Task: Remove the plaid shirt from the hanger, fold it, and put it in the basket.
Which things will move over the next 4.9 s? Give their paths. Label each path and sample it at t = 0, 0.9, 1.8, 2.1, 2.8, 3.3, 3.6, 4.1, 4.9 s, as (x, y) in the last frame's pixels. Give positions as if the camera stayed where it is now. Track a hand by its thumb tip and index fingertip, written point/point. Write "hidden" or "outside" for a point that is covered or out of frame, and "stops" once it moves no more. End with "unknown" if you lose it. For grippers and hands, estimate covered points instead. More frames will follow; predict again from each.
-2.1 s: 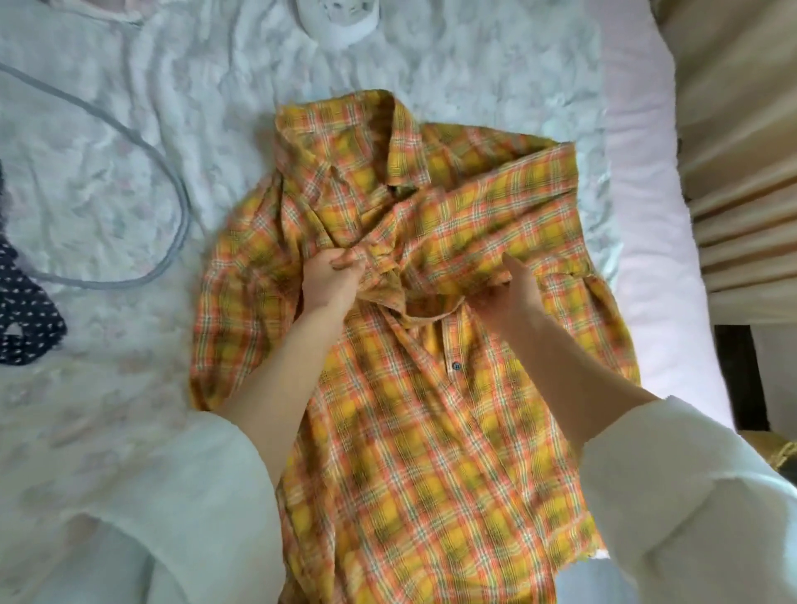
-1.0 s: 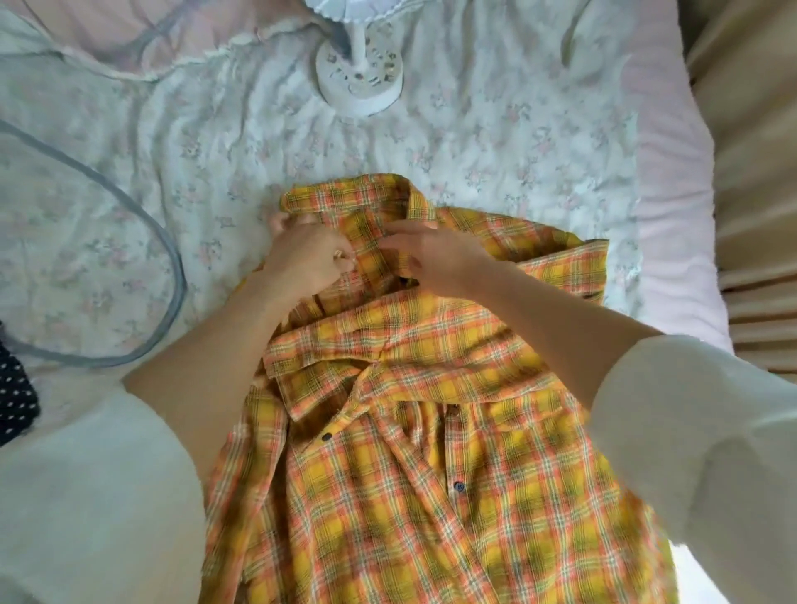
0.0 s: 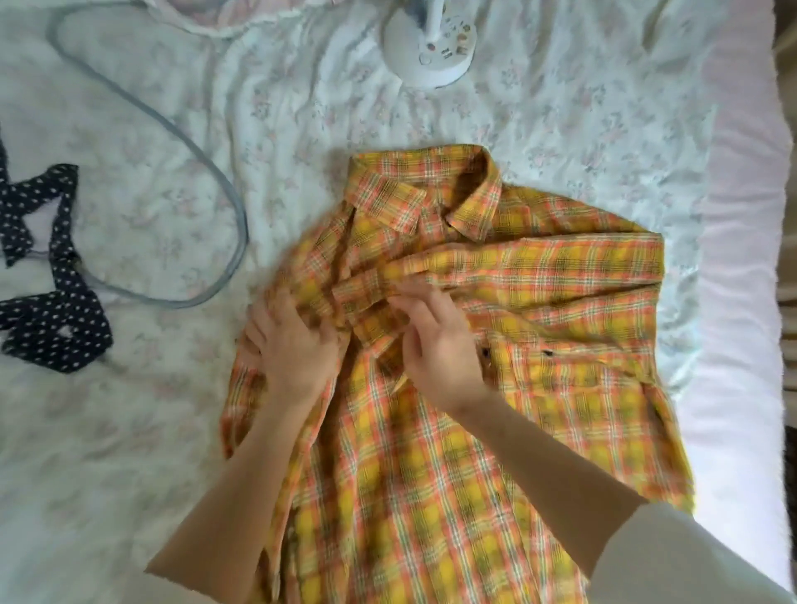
yellow plaid shirt: (455, 392) (446, 454) (467, 452) (467, 456) (480, 480) (474, 451) (472, 450) (465, 458) (486, 453)
left hand: (328, 319)/(284, 284) (212, 407)/(240, 409) (305, 418)/(293, 427) (337, 525)/(335, 506) (358, 433)/(380, 423) (362, 455)/(312, 372) (288, 432)/(283, 393) (289, 441)/(270, 385) (306, 274)/(316, 292)
right hand: (414, 322)/(393, 299) (239, 522)/(244, 549) (342, 557)/(343, 494) outside/(309, 575) (390, 533)/(361, 530) (470, 421)/(492, 416) (491, 398)/(492, 393) (500, 476)/(490, 467) (664, 289)/(676, 320)

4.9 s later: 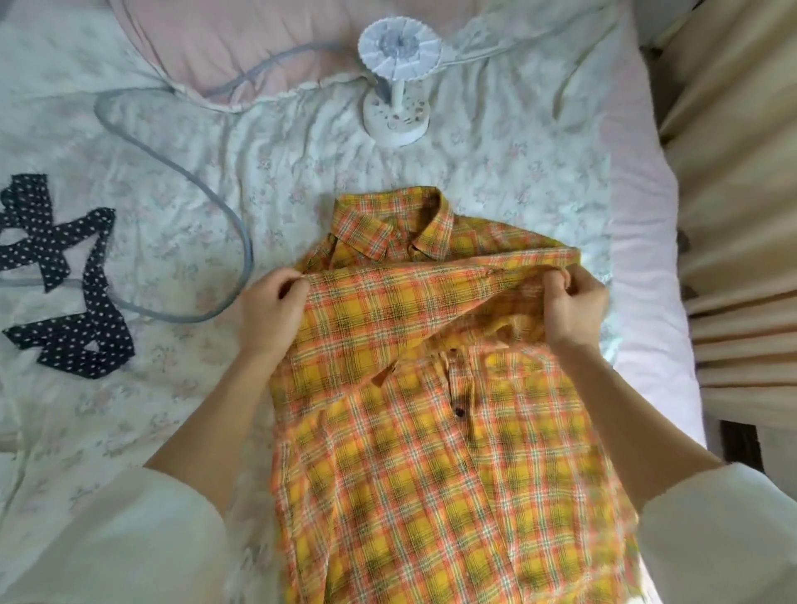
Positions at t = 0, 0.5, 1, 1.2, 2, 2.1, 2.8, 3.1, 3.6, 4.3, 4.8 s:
yellow plaid shirt: (442, 405) (448, 386) (449, 385) (449, 369) (453, 423) (455, 454) (468, 516) (463, 511) (461, 395) (445, 464) (450, 462)
left hand: (303, 282)/(311, 294) (413, 311)/(395, 290) (436, 328)/(440, 317) (380, 272)/(356, 244) (369, 338)/(361, 337) (369, 382)/(384, 370) (401, 468)/(395, 454) (368, 455)/(354, 399) (339, 283)/(332, 262) (319, 537)/(327, 507) (290, 384)/(294, 394)
right hand: (552, 278)/(561, 297) (550, 304)/(561, 318) (577, 327)/(601, 315) (521, 268)/(532, 227) (501, 299)/(504, 286) (517, 340)/(515, 324) (552, 422)/(539, 416) (539, 384)/(518, 323) (587, 285)/(586, 272) (558, 525)/(556, 509) (447, 441)/(447, 397)

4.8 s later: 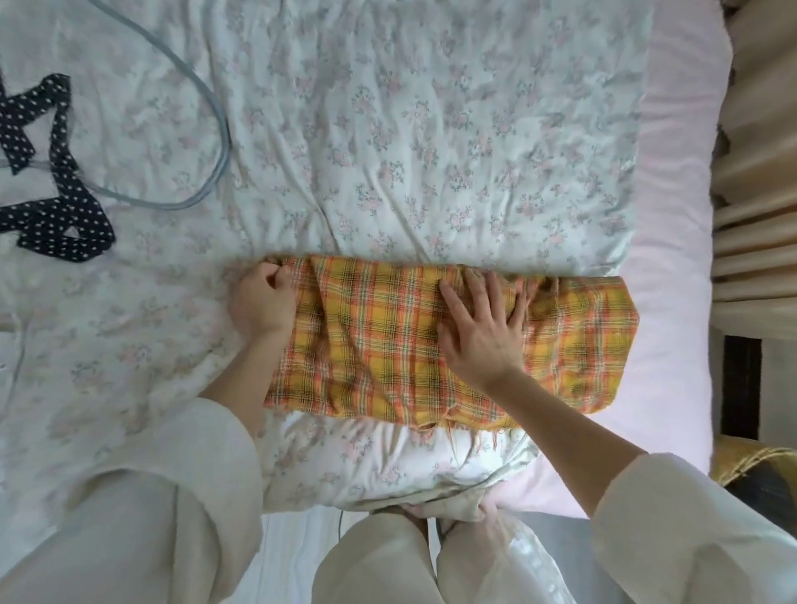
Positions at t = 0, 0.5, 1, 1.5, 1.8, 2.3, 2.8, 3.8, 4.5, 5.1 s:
yellow plaid shirt: (442, 342) (431, 340) (427, 339) (423, 339) (423, 342) (395, 349) (353, 349) (344, 351) (351, 349) (322, 347)
left hand: (278, 263)/(283, 275) (233, 274)/(234, 277) (442, 354)/(441, 314) (394, 334)/(374, 291) (477, 368)/(468, 322) (411, 273)/(434, 293) (341, 304)/(285, 277) (268, 295)/(272, 313) (312, 264)/(299, 300) (204, 248)/(226, 262)
right hand: (439, 320)/(442, 280) (515, 305)/(522, 279) (487, 353)/(487, 312) (561, 342)/(618, 328) (587, 343)/(586, 347) (469, 331)/(454, 320) (432, 348)/(423, 314) (442, 377)/(439, 375) (437, 314)/(433, 284) (394, 288)/(396, 272)

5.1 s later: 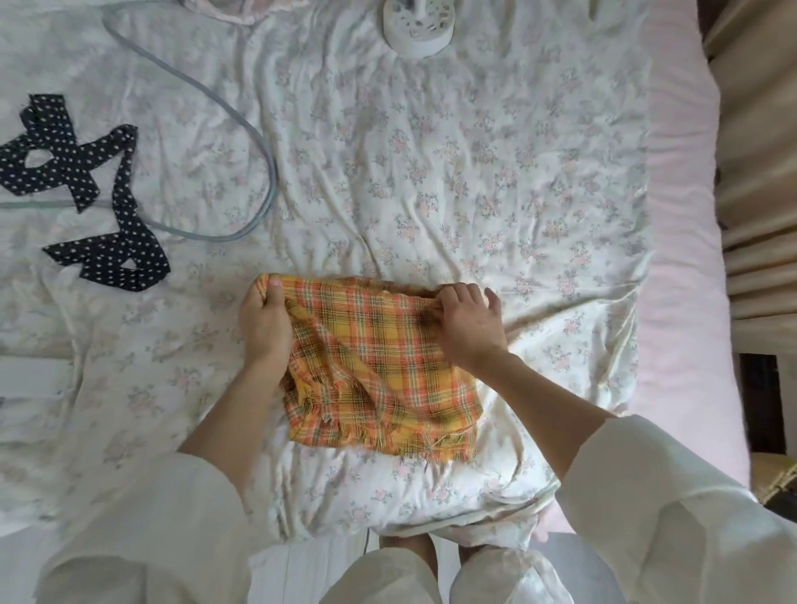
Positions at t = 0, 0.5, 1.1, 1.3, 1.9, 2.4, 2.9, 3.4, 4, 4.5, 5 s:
yellow plaid shirt: (374, 364) (383, 361) (370, 357) (373, 355) (377, 351) (382, 361) (598, 410) outside (744, 543) (722, 528) (724, 528)
left hand: (269, 272)/(286, 285) (313, 312)/(306, 341) (259, 347)/(257, 331) (368, 325)/(371, 300) (360, 329)/(338, 297) (344, 333)/(334, 331) (526, 360)/(506, 354) outside (722, 487)/(700, 469) (695, 538)/(729, 525) (684, 522)/(715, 494)
right hand: (439, 307)/(438, 292) (424, 356)/(432, 312) (400, 381)/(406, 336) (403, 350)/(406, 309) (407, 345)/(412, 308) (431, 356)/(432, 359) (677, 427)/(619, 410) outside (742, 568)/(756, 585) (676, 533)/(731, 535) (692, 543)/(733, 544)

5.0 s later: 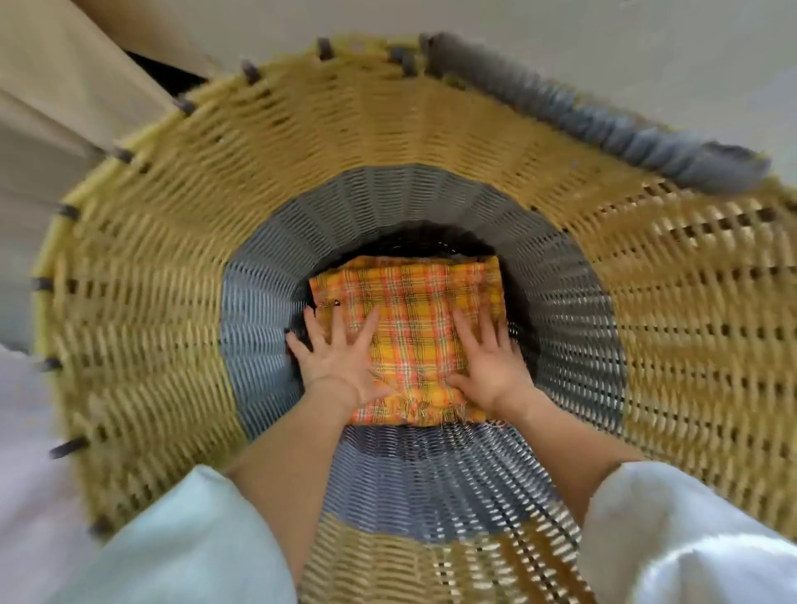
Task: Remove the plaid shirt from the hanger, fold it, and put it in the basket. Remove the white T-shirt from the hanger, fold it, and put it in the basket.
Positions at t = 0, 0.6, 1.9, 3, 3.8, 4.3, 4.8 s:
yellow plaid shirt: (408, 339) (487, 441) stops

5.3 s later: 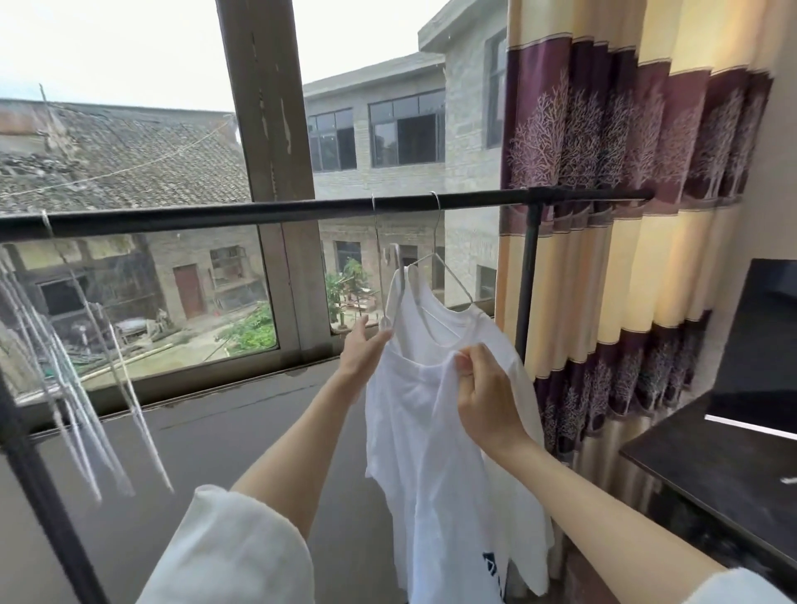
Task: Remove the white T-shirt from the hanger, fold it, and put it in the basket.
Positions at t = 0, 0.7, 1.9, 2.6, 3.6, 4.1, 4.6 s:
white T-shirt with small black prints: (433, 479) (445, 508) hidden hidden hidden hidden hidden
white wire hanger: (390, 296) (442, 242) hidden hidden hidden hidden hidden
left hand: (392, 330)/(371, 319) (348, 376)/(361, 385) unknown
right hand: (457, 354)/(455, 370) (476, 383)/(482, 401) unknown

